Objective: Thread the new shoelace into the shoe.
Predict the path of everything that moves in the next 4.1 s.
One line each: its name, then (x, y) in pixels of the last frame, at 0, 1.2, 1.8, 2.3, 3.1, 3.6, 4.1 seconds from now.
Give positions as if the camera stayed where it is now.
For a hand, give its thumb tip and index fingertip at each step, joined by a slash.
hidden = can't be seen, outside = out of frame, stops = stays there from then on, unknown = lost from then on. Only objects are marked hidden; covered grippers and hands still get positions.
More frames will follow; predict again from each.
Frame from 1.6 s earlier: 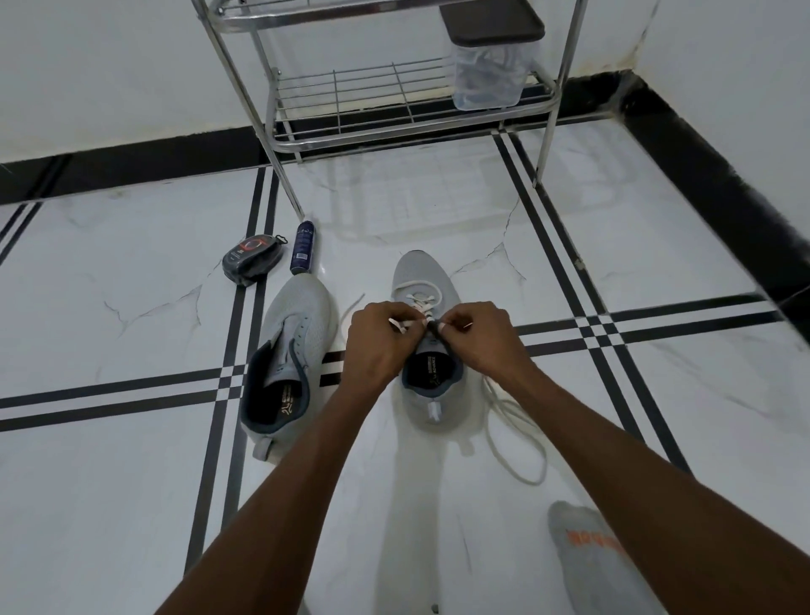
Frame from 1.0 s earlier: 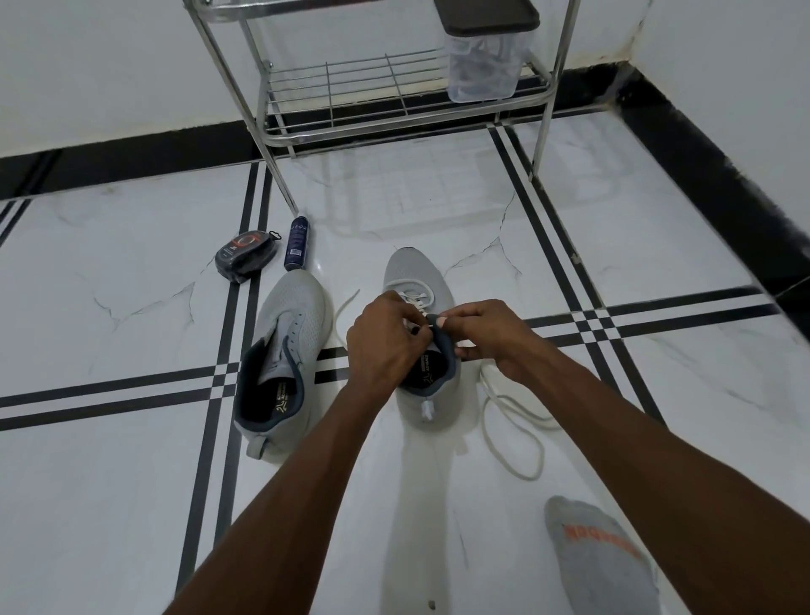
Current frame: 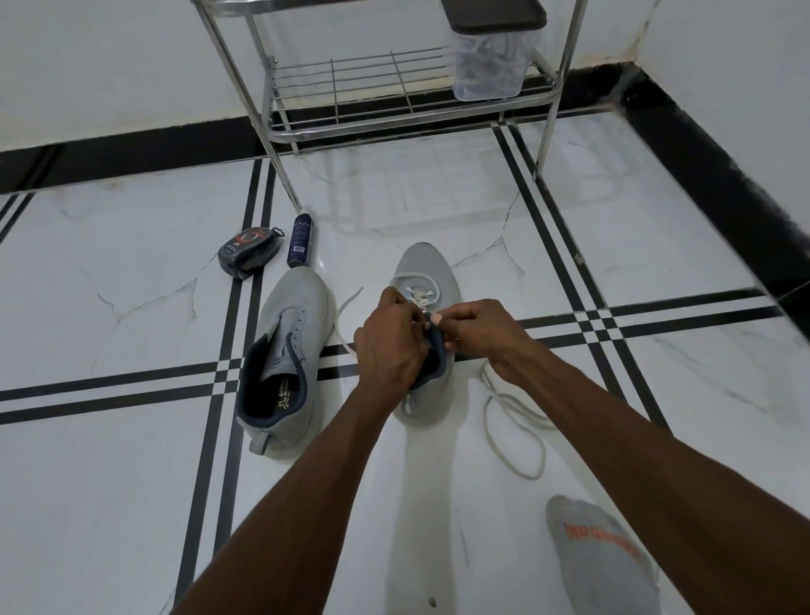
white shoelace: (418, 297) (430, 309) (420, 309) (415, 306) (402, 290) (413, 303) (411, 293)
left hand: (422, 323)/(418, 323) (425, 324)/(426, 353) (422, 322)/(426, 342) (408, 309)/(404, 316) (399, 255)/(406, 263) (398, 275)/(413, 299) (379, 283)/(384, 301)
right hand: (434, 317)/(432, 323) (525, 262)/(516, 263) (450, 322)/(455, 297) (425, 309)/(431, 323) (407, 296)/(396, 302) (426, 305)/(423, 298) (418, 295)/(424, 288)

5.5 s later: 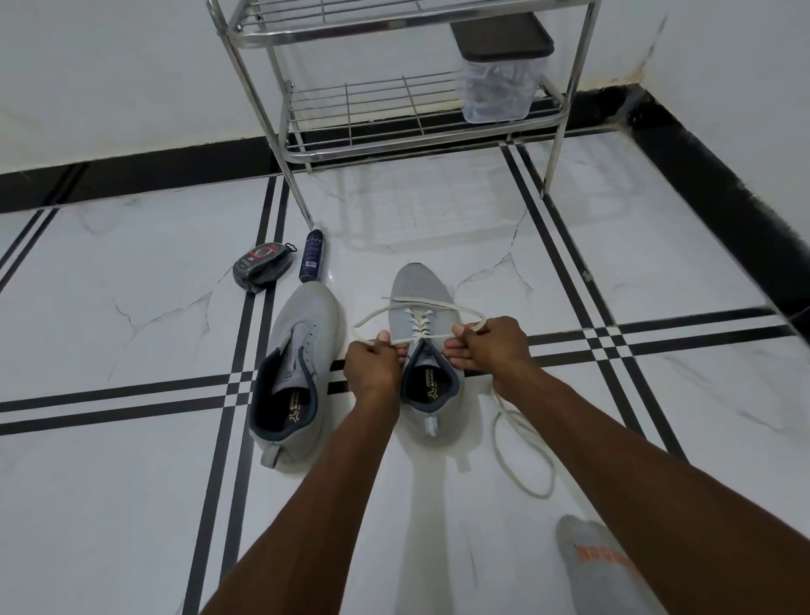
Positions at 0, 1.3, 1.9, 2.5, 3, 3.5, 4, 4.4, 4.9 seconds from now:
white shoelace: (421, 325) (413, 225) (414, 222) (420, 305) (421, 319) (427, 315) (424, 307) (425, 311) (430, 316)
left hand: (381, 333)/(392, 348) (394, 107)/(394, 110) (406, 106)/(401, 99) (386, 298)/(383, 281) (403, 326)/(399, 335) (395, 278)/(407, 312) (400, 302)/(421, 291) (415, 304)/(412, 304) (417, 310)/(412, 313)
right hand: (454, 330)/(454, 340) (415, 117)/(417, 121) (407, 104)/(414, 108) (438, 297)/(445, 281) (440, 326)/(449, 340) (449, 258)/(434, 292) (432, 311)/(431, 290) (426, 310)/(421, 308) (424, 295)/(425, 297)

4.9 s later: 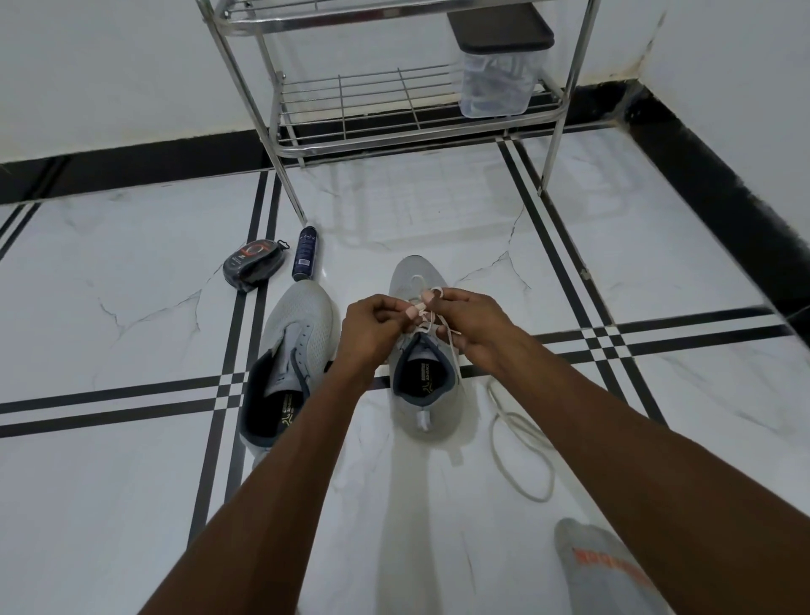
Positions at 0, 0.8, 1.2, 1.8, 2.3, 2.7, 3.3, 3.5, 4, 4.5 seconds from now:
grey sneaker: (423, 346) (423, 346) (423, 346) (423, 346) (423, 346) (423, 346) (423, 346) (425, 350) (435, 349) (481, 338)
white shoelace: (427, 317) (408, 318) (420, 330) (417, 334) (419, 333) (419, 336) (421, 337) (425, 340) (442, 341) (463, 320)
white shoelace: (520, 439) (520, 439) (520, 439) (520, 439) (520, 439) (520, 439) (520, 439) (520, 439) (520, 424) (469, 296)
left hand: (413, 311)/(408, 313) (411, 309)/(416, 298) (378, 328)/(380, 331) (373, 343)/(375, 341) (374, 336)/(380, 335) (404, 339)/(402, 327) (402, 337)/(402, 334) (408, 335)/(397, 333) (417, 333)/(408, 331) (459, 333)/(463, 326)
right hand: (420, 296)/(421, 297) (415, 307)/(425, 303) (463, 328)/(467, 331) (470, 333)/(476, 336) (471, 326)/(479, 332) (443, 340)/(435, 332) (459, 341)/(448, 342) (482, 358)/(500, 318) (530, 398)/(512, 396) (468, 271)/(466, 265)

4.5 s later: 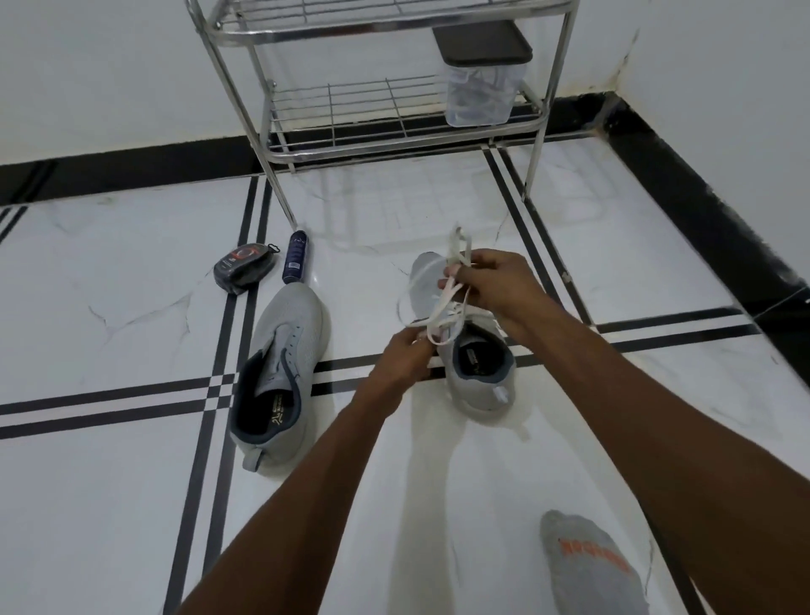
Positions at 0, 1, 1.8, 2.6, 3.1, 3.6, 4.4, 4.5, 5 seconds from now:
grey sneaker: (278, 375) (347, 381) (345, 383) (353, 387) (354, 388) (358, 389) (350, 391) stops
white shoelace: (448, 292) (393, 321) (396, 342) (348, 338) (342, 342) (344, 344) (336, 345) (321, 342) (325, 349)
left hand: (444, 331)/(448, 325) (359, 291)/(359, 283) (346, 283)/(344, 291) (333, 345)/(339, 339) (335, 344)/(338, 334) (332, 349)/(345, 341) (321, 335)/(326, 343) (285, 339)/(296, 341) (335, 343)/(332, 348)
right hand: (452, 272)/(450, 266) (388, 315)/(385, 312) (383, 289)/(380, 290) (358, 338)/(357, 341) (359, 336)/(358, 342) (363, 342)/(365, 344) (351, 342)/(354, 350) stops

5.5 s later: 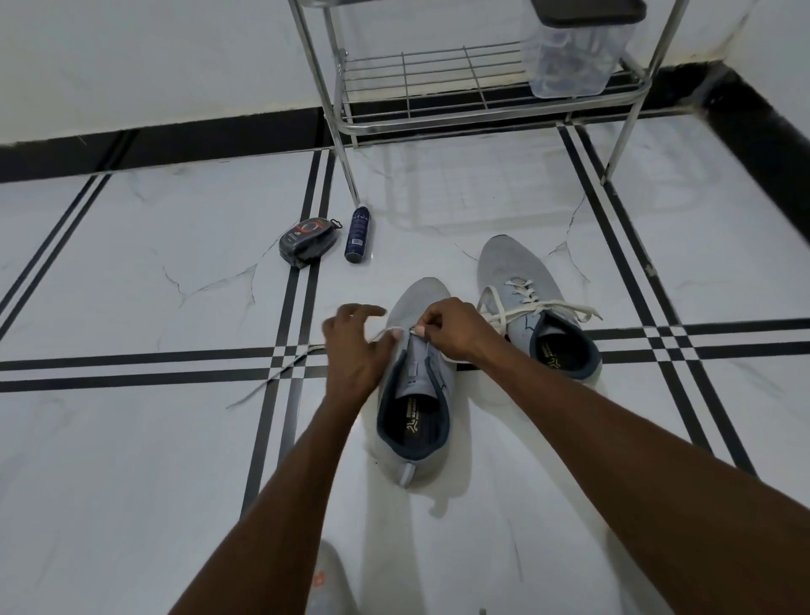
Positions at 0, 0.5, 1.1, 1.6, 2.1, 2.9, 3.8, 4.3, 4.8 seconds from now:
white shoelace: (382, 336) (385, 328) (410, 329) (418, 325) (450, 302) (372, 316) (374, 317) (403, 319) (350, 317)
left hand: (391, 329)/(383, 318) (360, 331)/(351, 328) (378, 323)/(377, 327) (352, 328)/(363, 332) (441, 287)/(438, 282) (339, 295)/(324, 280) (355, 295)/(358, 300) (414, 307)/(415, 303) (409, 328)/(410, 331)
right hand: (416, 327)/(418, 332) (436, 325)/(428, 328) (443, 321)/(447, 320) (453, 290)/(465, 303) (432, 259)/(442, 267) (431, 285)/(438, 289) (440, 294)/(443, 300) (420, 297)/(424, 294) (408, 344)/(428, 344)

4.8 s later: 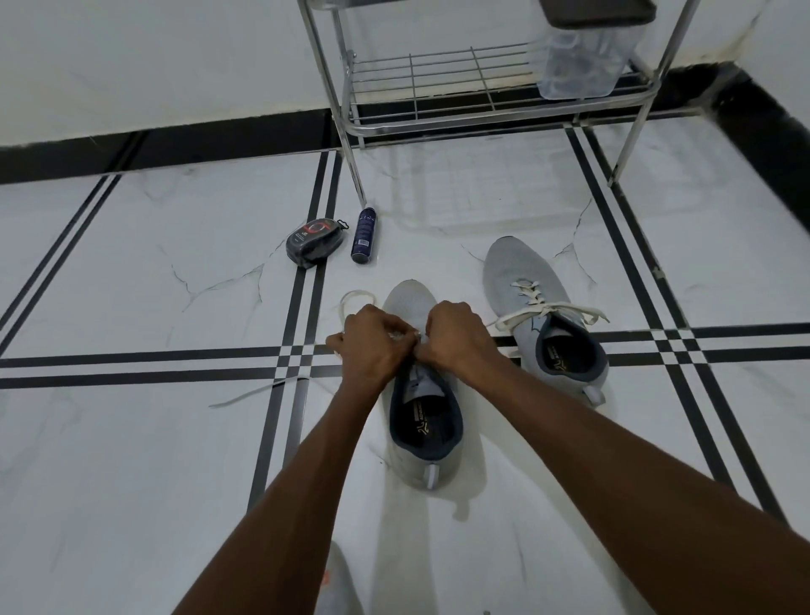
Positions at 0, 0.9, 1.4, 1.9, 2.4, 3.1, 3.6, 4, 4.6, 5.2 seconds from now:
white shoelace: (357, 317) (355, 323) (355, 326) (358, 328) (360, 328) (360, 326) (435, 326) (432, 326) (410, 329) (401, 326)
left hand: (415, 328)/(416, 332) (416, 330)/(416, 337) (410, 332)/(417, 334) (421, 339)/(433, 336) (413, 330)/(427, 331) (417, 330)/(424, 336) (433, 337)/(427, 336) (436, 334)/(433, 341) (370, 332)/(382, 346) (389, 343)/(392, 336)
right hand: (414, 344)/(434, 345) (446, 347)/(427, 338) (445, 348)/(429, 337) (438, 338)/(436, 335) (427, 337)/(441, 341) (445, 330)/(439, 332) (527, 256)/(525, 243) (474, 291)/(471, 305) (426, 319)/(442, 327) (422, 312)/(433, 323)

